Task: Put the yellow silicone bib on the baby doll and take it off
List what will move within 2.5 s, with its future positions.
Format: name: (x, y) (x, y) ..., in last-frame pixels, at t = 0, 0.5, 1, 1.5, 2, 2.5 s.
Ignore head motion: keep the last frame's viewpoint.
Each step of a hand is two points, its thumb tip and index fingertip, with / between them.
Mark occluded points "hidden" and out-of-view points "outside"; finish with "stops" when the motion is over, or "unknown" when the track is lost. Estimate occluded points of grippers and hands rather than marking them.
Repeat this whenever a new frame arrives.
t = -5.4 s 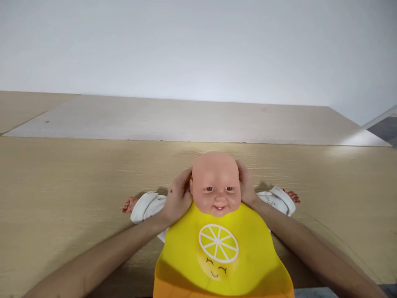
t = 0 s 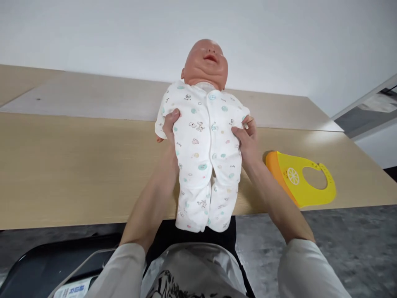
right hand: (231, 127)/(241, 125) (220, 119)/(229, 116) (216, 122)/(223, 119) (216, 126)/(223, 124) (216, 127)/(223, 125) (216, 128)/(221, 127)

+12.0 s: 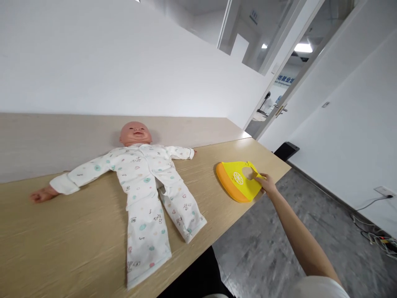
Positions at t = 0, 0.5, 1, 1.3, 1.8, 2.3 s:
yellow silicone bib: (239, 180) (236, 166) (168, 190) (146, 180) (140, 171) (156, 155)
right hand: (254, 177)/(258, 175) (244, 146)/(246, 143) (187, 141)/(180, 134) (164, 140)/(150, 126) (174, 137)/(161, 99) (200, 105)/(196, 42)

